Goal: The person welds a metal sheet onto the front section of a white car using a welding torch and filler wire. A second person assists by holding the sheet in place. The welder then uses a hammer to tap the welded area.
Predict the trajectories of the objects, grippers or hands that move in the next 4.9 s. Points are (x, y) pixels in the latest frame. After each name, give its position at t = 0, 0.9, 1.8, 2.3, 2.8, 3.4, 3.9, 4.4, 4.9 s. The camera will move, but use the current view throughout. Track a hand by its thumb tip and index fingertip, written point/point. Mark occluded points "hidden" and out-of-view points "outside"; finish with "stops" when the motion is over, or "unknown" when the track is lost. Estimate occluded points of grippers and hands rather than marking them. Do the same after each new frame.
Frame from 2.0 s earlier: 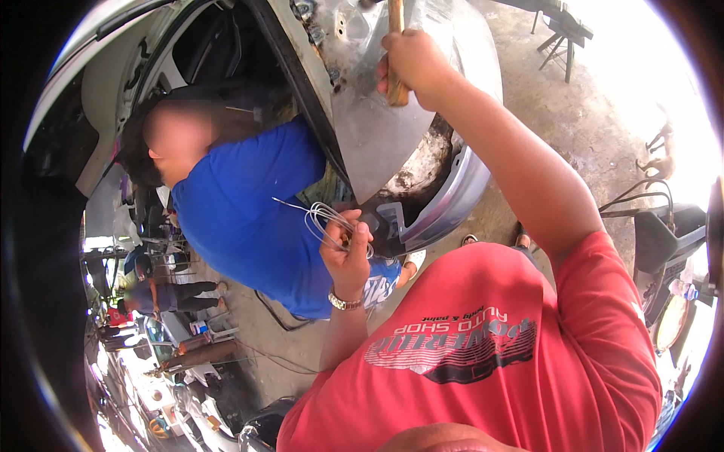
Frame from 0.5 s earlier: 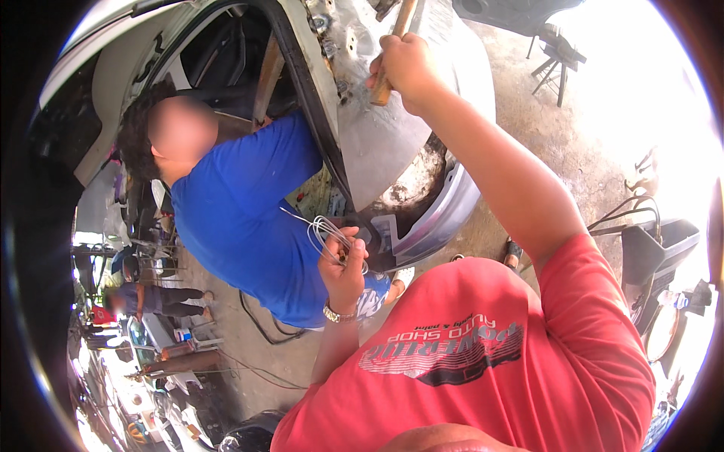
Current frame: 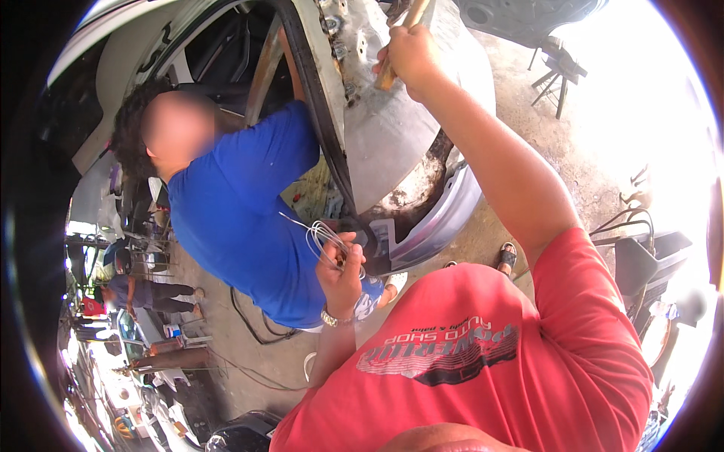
wooden-handled hammer: (407, 28) (400, 6) (399, 20) (401, 24) (408, 23) (395, 38) (551, 143) (432, 197) (433, 200)
small coil of filler wire: (327, 243) (331, 246) (334, 250) (339, 252) (340, 255) (350, 246) (342, 254) (384, 263) (375, 286)
left hand: (357, 248)/(354, 237) (359, 250)/(357, 240) (361, 255)/(358, 243) (366, 256)/(362, 245) (366, 258)/(361, 249) (373, 253)/(370, 244) (376, 266)/(375, 254) (394, 271)/(392, 259) (387, 297)/(384, 288)
right hand: (391, 36)/(389, 44) (390, 16)/(387, 23) (392, 25)/(392, 35) (400, 34)/(398, 42) (407, 28)/(404, 35) (402, 38)/(401, 47) (530, 164)/(535, 159) (474, 205)/(461, 187) (435, 225)/(427, 200)

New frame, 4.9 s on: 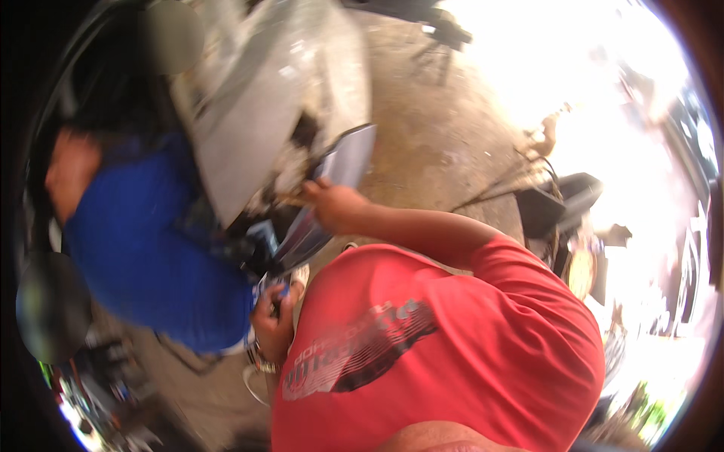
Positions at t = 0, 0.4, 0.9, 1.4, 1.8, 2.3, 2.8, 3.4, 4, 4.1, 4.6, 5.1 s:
wooden-handled hammer: (294, 198) (381, 160) (386, 181) (487, 196) (487, 196) (487, 196) (487, 196) hidden hidden hidden hidden hidden
small coil of filler wire: (271, 290) (283, 270) (289, 283) (301, 256) (439, 239) (430, 253) (409, 251) (397, 249) (440, 121) (444, 112) (445, 130) (490, 161)
brass welding torch: hidden hidden hidden (565, 198) (562, 189) (559, 178) (555, 169) (534, 157) (504, 128) (505, 125) (508, 114) (553, 148)
left hand: (286, 298)/(282, 290) (303, 279)/(298, 267) (307, 291)/(303, 281) (326, 269)/(323, 258) (443, 254)/(442, 241) (443, 253)/(435, 240) (419, 255)/(410, 249) (410, 259)/(401, 249) (461, 135)/(450, 144) (476, 141)/(461, 146) (472, 124)/(452, 121) (499, 123)/(499, 113)
right hand: (318, 213)/(306, 189) (324, 205)/(317, 163) (321, 218)/(317, 161) (459, 219)/(470, 199) (557, 177)/(559, 171) (541, 182)/(541, 180) (548, 171)/(548, 166) (500, 166)/(487, 163) (465, 220)/(455, 219) (460, 215)/(449, 212) (474, 174)/(470, 144) (526, 178)/(477, 176)

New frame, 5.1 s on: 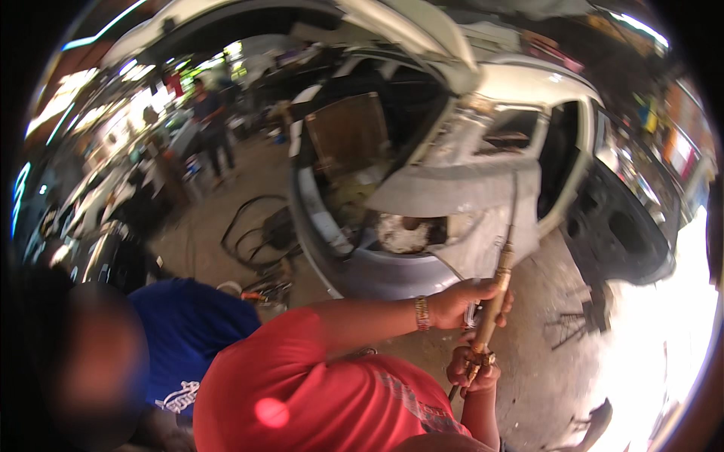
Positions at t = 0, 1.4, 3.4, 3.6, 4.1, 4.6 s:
small coil of filler wire: (472, 312) (334, 274) (314, 239) (318, 222) (261, 168) (259, 236)
brass welding torch: (496, 296) (406, 243) (357, 257) (369, 261) (352, 263) (371, 263)
left hand: (494, 288)/(508, 299) (345, 285)/(349, 283) (312, 254)/(319, 243) (312, 232)/(319, 223) (265, 180)/(271, 169) (267, 234)/(247, 227)
right hand: (489, 370)/(464, 336) (414, 327)/(409, 312) (384, 350)/(379, 323) (395, 344)/(390, 321) (390, 339)/(383, 318) (400, 332)/(393, 316)

